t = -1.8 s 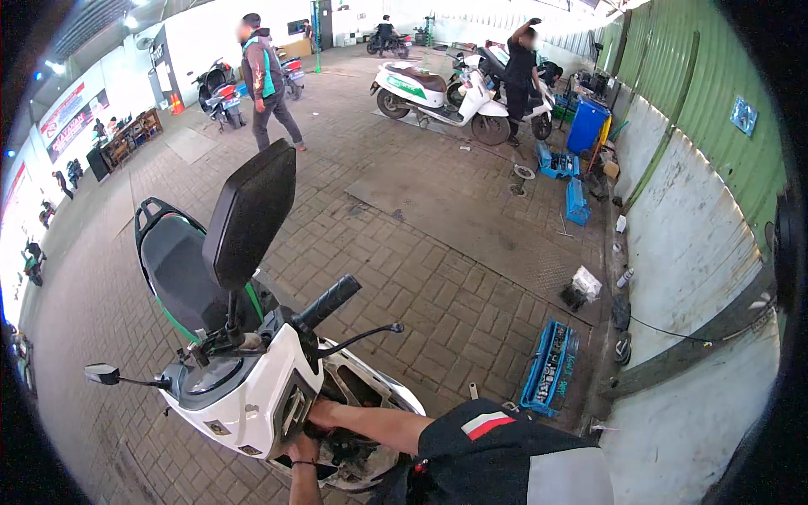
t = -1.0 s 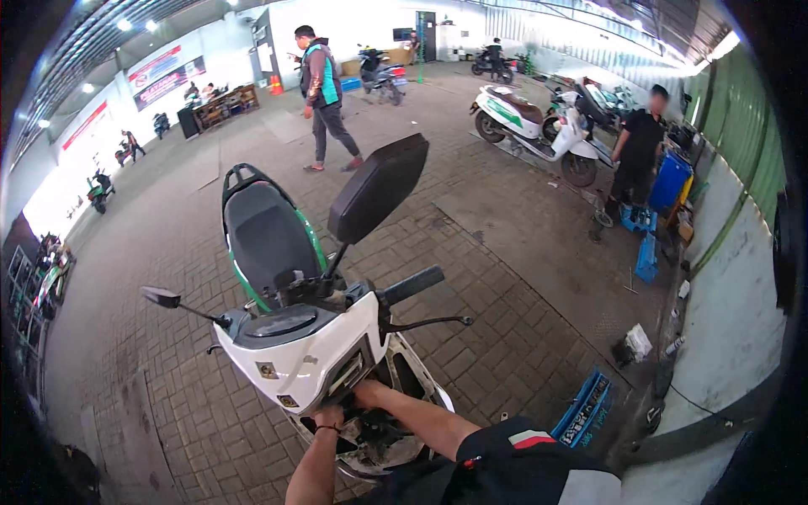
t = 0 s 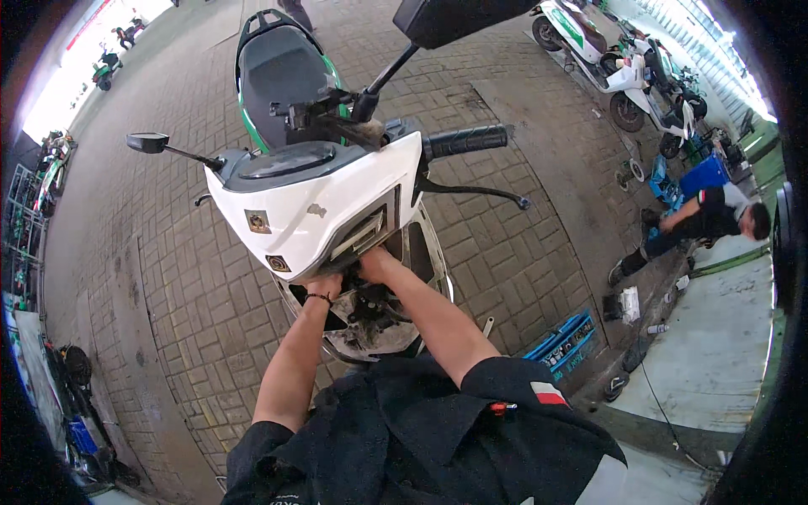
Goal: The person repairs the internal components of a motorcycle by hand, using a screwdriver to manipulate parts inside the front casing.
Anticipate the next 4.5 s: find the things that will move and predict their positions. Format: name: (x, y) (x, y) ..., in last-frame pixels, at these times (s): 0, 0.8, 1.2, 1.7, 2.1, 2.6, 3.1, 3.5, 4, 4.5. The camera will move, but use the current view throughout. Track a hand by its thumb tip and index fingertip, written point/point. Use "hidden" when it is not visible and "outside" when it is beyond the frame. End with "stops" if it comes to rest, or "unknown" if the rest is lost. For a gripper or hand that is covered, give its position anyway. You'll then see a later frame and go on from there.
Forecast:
left hand: (336, 270)/(332, 255) (354, 280)/(349, 267) (349, 282)/(345, 267) (393, 267)/(394, 250) (355, 270)/(356, 258) (314, 273)/(322, 256) (268, 259)/(281, 247) (293, 266)/(283, 261) (321, 280)/(313, 270) (287, 326)/(277, 327)
right hand: (360, 271)/(360, 256) (377, 278)/(372, 265) (369, 260)/(360, 250) (407, 251)/(406, 234) (372, 261)/(373, 248) (487, 401)/(488, 402) (480, 409)/(481, 411) (482, 410)/(484, 409) (488, 402)/(488, 402) (520, 294)/(521, 295)

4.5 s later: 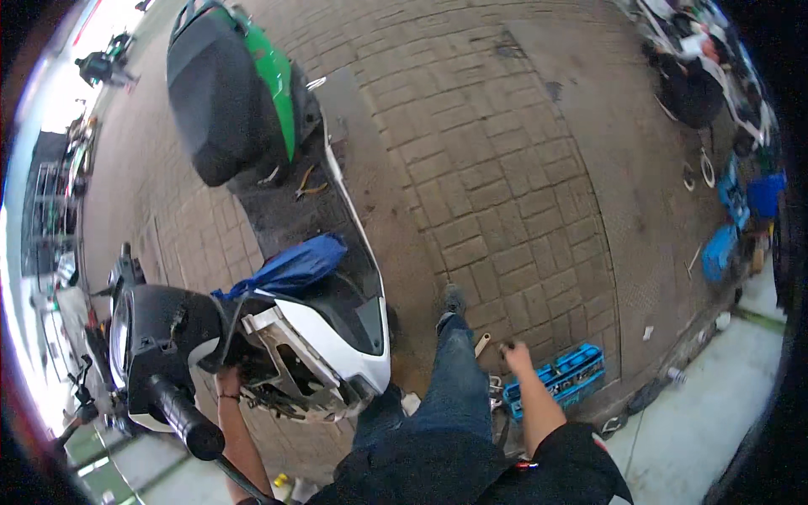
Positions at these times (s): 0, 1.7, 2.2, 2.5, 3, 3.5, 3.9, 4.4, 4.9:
dark-handled pliers: hidden hidden (432, 448) (432, 448) (432, 448) (433, 431) (423, 437) (383, 463) (372, 440)
left hand: (234, 361)/(230, 357) (255, 328)/(255, 316) (230, 283)/(232, 275) (230, 301)/(239, 297) (250, 302)/(254, 294) (274, 296)/(275, 288) (259, 306)/(262, 297) (226, 328)/(226, 316) (264, 348)/(263, 339)
right hand: (502, 347)/(507, 344) (432, 457)/(436, 456) (335, 477)/(335, 474) (350, 472)/(351, 470) (392, 449)/(393, 450) (431, 423)/(430, 440) (422, 433)/(424, 436) (382, 463)/(385, 455) (390, 451)/(414, 445)

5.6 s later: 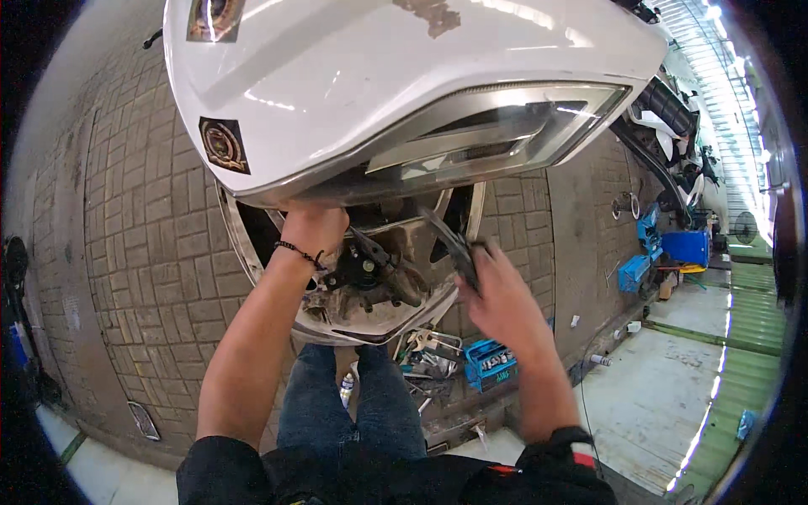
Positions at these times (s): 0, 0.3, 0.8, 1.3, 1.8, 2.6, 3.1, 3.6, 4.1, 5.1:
dark-handled pliers: (454, 246) (392, 213) (378, 217) (376, 215) (372, 213) (379, 221) (382, 224) (384, 222) (423, 219) (388, 209)
right hand: (463, 282)/(475, 252) (416, 249)/(418, 228) (404, 240)/(408, 230) (405, 238)/(408, 230) (401, 235)/(405, 230) (405, 251)/(413, 218) (406, 243)/(415, 218) (408, 246)/(419, 220) (424, 233)/(431, 221) (416, 233)/(421, 226)

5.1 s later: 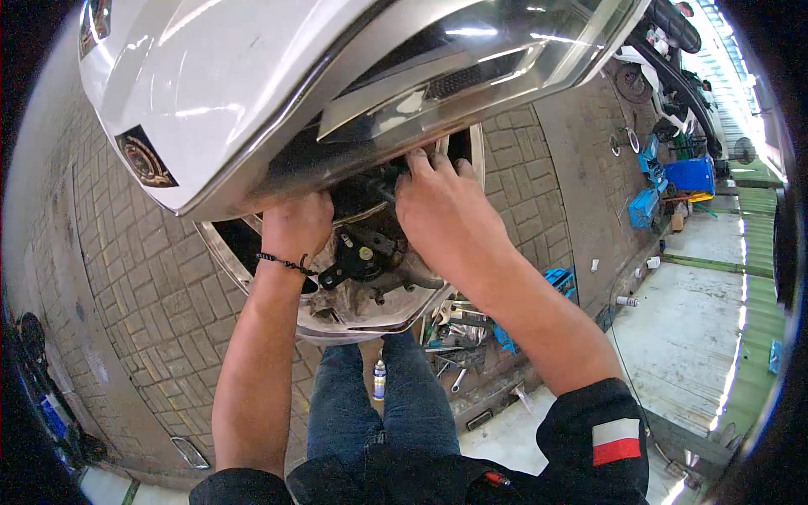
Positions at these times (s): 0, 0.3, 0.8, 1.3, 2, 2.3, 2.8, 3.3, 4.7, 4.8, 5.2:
dark-handled pliers: (383, 184) (377, 183) (382, 197) (419, 181) (447, 337) (434, 324) (424, 288) (415, 253) stops
left hand: (319, 198)/(311, 177) (314, 199)/(308, 187) (326, 190)/(313, 183) (328, 187)/(309, 176) (329, 186)/(312, 176) (299, 191)/(283, 185) (294, 186)/(282, 162) (275, 183)/(252, 159) (181, 270)/(145, 252) (177, 267)/(143, 248) (188, 219)/(176, 188)
right hand: (418, 204)/(422, 196) (412, 200)/(416, 191) (415, 209)/(418, 193) (447, 219)/(454, 193) (459, 334)/(456, 333) (436, 326)/(443, 332) (434, 322)/(447, 314) (432, 380)/(438, 378) (352, 165)/(348, 163) (370, 158)/(366, 153) (519, 167)/(511, 169)

